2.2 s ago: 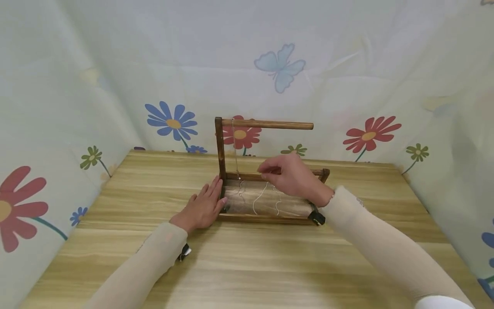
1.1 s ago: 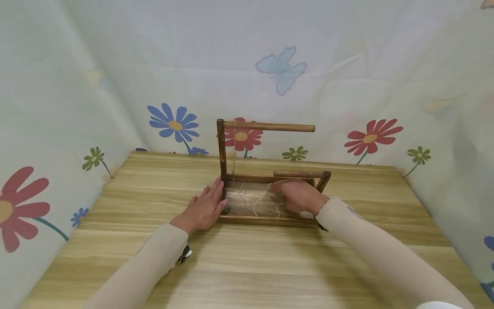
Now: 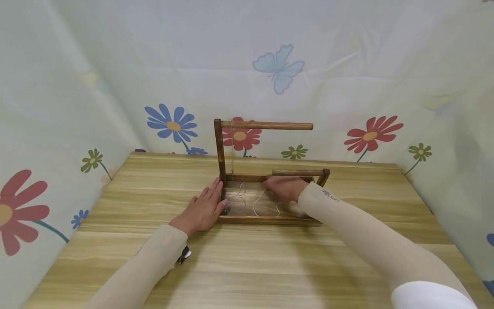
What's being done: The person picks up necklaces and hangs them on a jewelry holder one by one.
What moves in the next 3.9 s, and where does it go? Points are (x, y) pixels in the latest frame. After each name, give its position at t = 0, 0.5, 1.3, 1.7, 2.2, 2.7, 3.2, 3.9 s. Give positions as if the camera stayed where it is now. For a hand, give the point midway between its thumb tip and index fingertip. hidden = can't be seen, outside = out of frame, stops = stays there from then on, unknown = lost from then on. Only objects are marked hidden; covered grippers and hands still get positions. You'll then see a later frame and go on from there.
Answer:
bright silver chain necklace: (263, 203) (263, 203) (263, 203) (263, 203) (264, 203) (268, 206) (266, 202) (265, 193)

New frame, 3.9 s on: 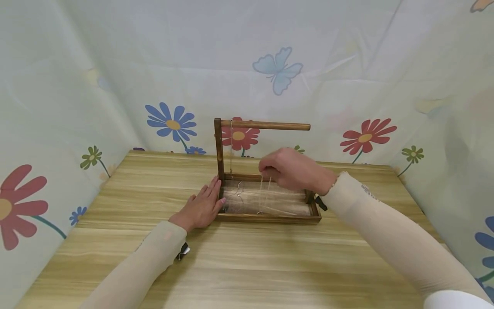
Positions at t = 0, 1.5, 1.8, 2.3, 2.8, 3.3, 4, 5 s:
bright silver chain necklace: (264, 191) (258, 182) (257, 181) (255, 180) (252, 178) (249, 177) (247, 174) (251, 169)
right hand: (260, 175) (253, 162) (251, 161) (251, 158) (249, 154) (243, 152) (239, 149) (243, 143)

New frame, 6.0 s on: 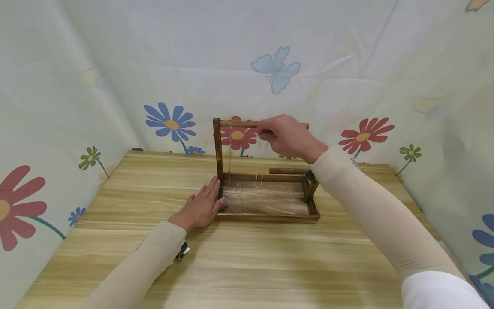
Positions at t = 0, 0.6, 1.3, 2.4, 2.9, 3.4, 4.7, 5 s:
bright silver chain necklace: (261, 163) (267, 161) (273, 160) (287, 156) (294, 155) (302, 154) (307, 150) (305, 149)
right hand: (253, 138) (262, 137) (268, 135) (284, 127) (293, 122) (301, 120) (307, 115) (304, 114)

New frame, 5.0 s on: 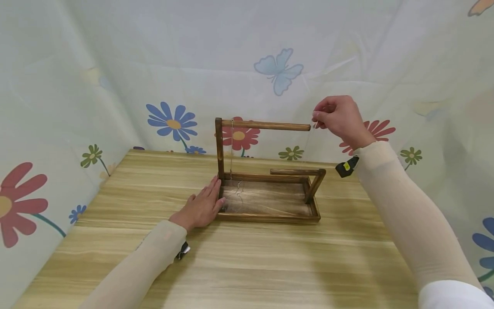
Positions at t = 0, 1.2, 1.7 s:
bright silver chain necklace: (306, 150) (296, 148) (289, 147)
right hand: (306, 116) (293, 113) (285, 114)

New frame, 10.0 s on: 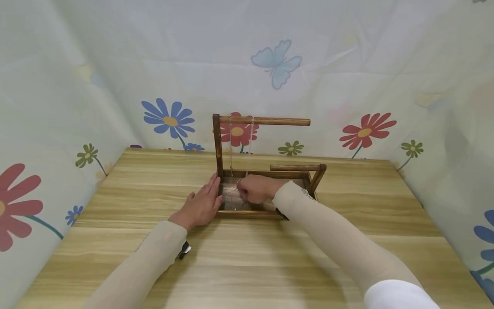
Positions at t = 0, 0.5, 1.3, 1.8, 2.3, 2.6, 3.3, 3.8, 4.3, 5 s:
thin chain necklace with small pendant: (236, 191) (239, 190) (236, 190) (236, 190) (234, 191) (237, 188) (239, 177) (240, 170) (243, 162) (254, 159)
right hand: (241, 193) (245, 190) (237, 202) (241, 203) (233, 187) (231, 178) (233, 154) (236, 142) (238, 134) (248, 127)

